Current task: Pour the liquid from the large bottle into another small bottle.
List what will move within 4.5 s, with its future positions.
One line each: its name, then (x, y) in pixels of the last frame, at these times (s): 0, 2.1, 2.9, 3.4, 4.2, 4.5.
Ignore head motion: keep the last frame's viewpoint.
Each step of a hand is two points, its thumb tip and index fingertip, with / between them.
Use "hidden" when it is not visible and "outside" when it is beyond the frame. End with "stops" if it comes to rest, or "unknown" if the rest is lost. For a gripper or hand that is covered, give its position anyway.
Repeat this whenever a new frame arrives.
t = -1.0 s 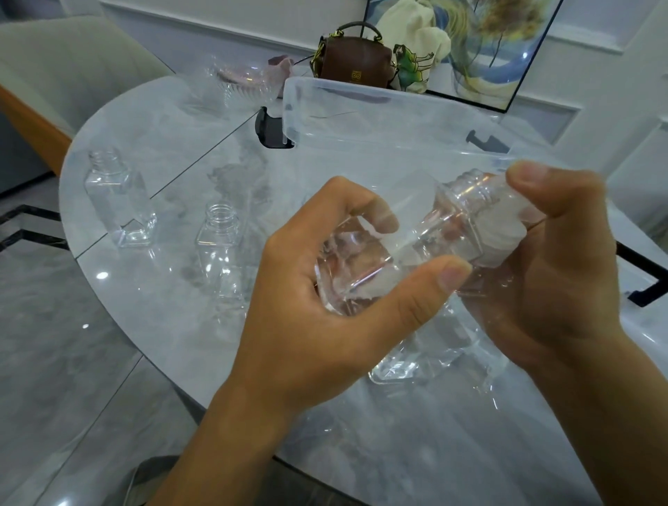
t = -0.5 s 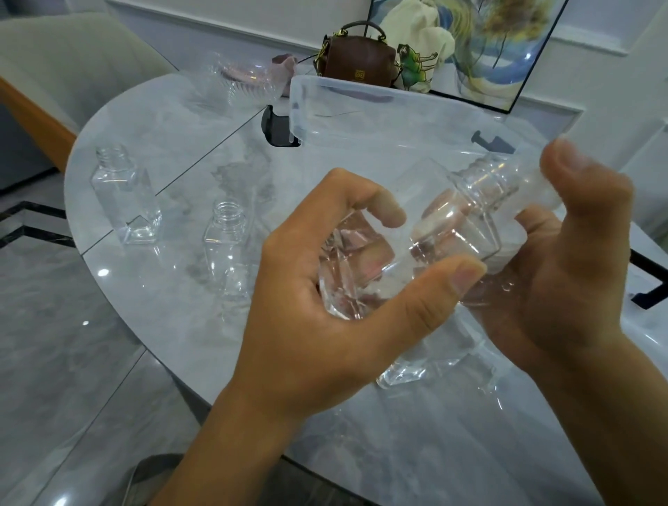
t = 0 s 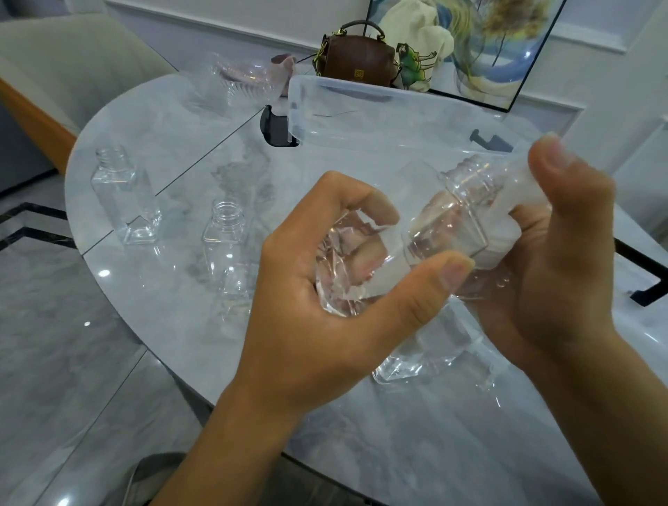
left hand: (453, 253)/(401, 227) (445, 257)/(400, 229) (446, 253)/(390, 231) stops
right hand: (522, 172)/(445, 202) (525, 201)/(473, 202) (495, 182)/(440, 179) (496, 180)/(442, 194) (526, 183)/(470, 197) (505, 194)/(446, 198)

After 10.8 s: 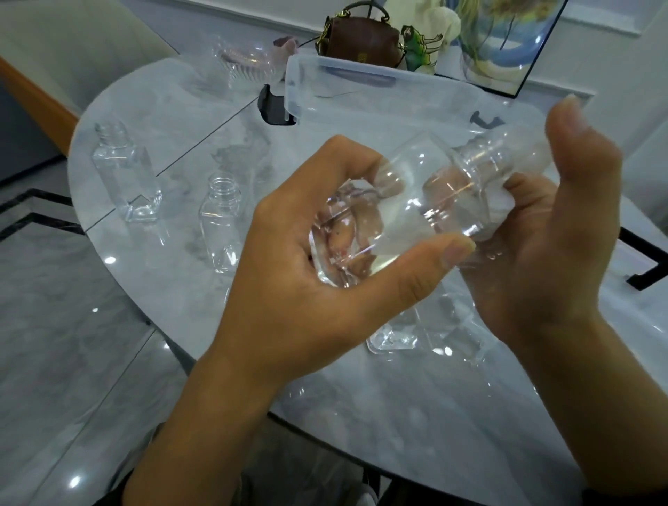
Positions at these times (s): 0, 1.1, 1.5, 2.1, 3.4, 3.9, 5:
small clear square bottle: hidden (408, 194) (416, 203) (432, 189) (401, 219) (395, 221) (393, 228)
large clear pump bottle: hidden (489, 304) (490, 309) (501, 307) (476, 303) (475, 304) (468, 301)

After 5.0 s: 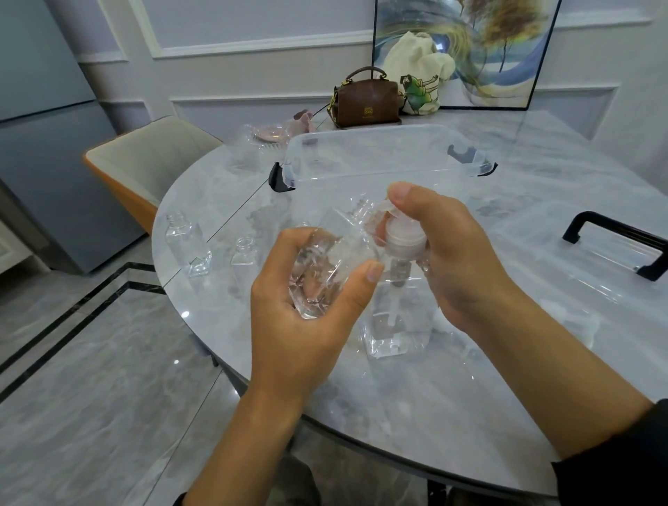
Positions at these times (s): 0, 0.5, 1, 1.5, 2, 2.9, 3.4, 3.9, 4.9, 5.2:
small clear square bottle: (335, 257) (335, 259) (331, 253) (328, 252) (334, 256) (335, 263) (335, 256) (333, 253) (344, 261) (345, 266)
left hand: (369, 256)/(340, 244) (370, 254)/(341, 244) (371, 247)/(337, 237) (370, 253)/(336, 228) (381, 262)/(337, 230) (385, 263)/(345, 230) (383, 257)/(347, 225) (380, 255)/(344, 225) (390, 259)/(352, 234) (389, 263)/(354, 238)
right hand: (387, 189)/(379, 239) (385, 193)/(379, 239) (391, 176)/(370, 233) (393, 171)/(369, 236) (383, 197)/(379, 237) (390, 197)/(383, 240) (387, 179)/(370, 233) (389, 181)/(371, 237) (399, 184)/(382, 233) (399, 194)/(393, 246)

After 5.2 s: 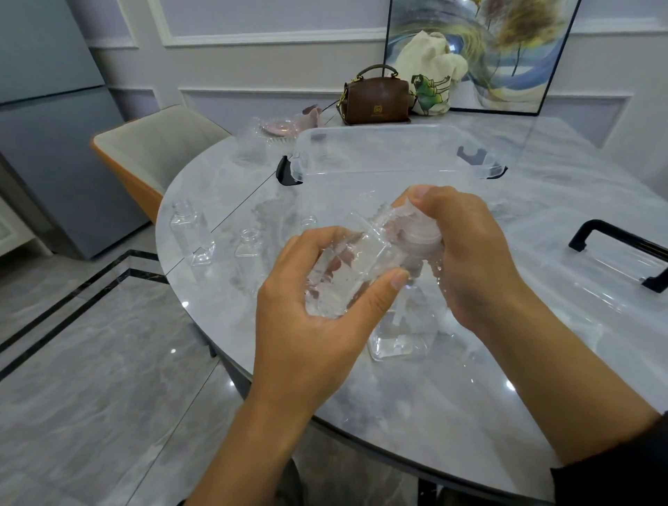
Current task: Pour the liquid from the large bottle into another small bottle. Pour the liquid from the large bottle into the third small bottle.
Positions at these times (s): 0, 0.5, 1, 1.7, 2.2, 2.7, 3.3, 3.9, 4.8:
small clear square bottle: (352, 262) (345, 266) (268, 282) (231, 274) (228, 269) (220, 253) stops
small clear square bottle: (252, 257) (252, 257) (252, 257) (252, 257) (252, 257) (252, 257) (252, 257) (252, 257) (293, 256)
left hand: (397, 261)/(361, 234) (369, 270)/(341, 260) (304, 302)/(274, 275) (262, 279)/(216, 248) (255, 272)/(213, 247) (243, 267)/(187, 235) (273, 254)/(244, 223) (277, 245)/(254, 229) (321, 260)/(280, 245)
right hand: (409, 192)/(401, 243) (410, 171)/(387, 244) (423, 167)/(394, 240) (427, 166)/(385, 245) stops

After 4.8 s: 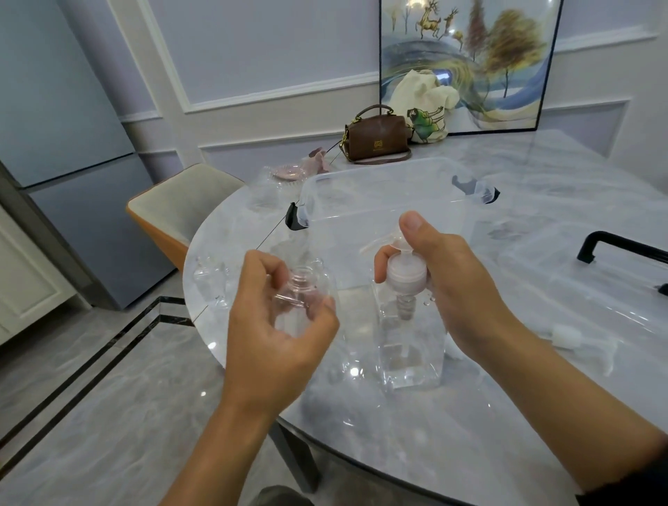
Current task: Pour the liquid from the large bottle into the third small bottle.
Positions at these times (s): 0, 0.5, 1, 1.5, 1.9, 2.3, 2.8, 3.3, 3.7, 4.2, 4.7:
small clear square bottle: (299, 300) (349, 284) (349, 270) (349, 272) (352, 288) (362, 273) (357, 293) (358, 279) (336, 276) (338, 293) (324, 277)
large clear pump bottle: (409, 333) (412, 332) (409, 333) (399, 339) (385, 347) (380, 345) (389, 346) (391, 339) (398, 335) (395, 345) (389, 346)
left hand: (327, 299)/(290, 289) (394, 283)/(348, 258) (402, 269)/(372, 254) (409, 271)/(362, 264) (408, 289)/(364, 290) (406, 283)/(363, 269) (419, 303)/(365, 263) (402, 285)/(356, 272) (379, 284)/(344, 251) (379, 303)/(351, 259) (368, 291)/(330, 248)
right hand: (408, 214)/(382, 284) (404, 213)/(377, 281) (397, 216)/(370, 274) (369, 203)/(349, 235) (329, 199)/(351, 265) (329, 159)/(339, 250) (357, 185)/(345, 259) (379, 208)/(362, 229) (392, 207)/(374, 265) (392, 238)/(372, 278) (399, 209)/(366, 280)

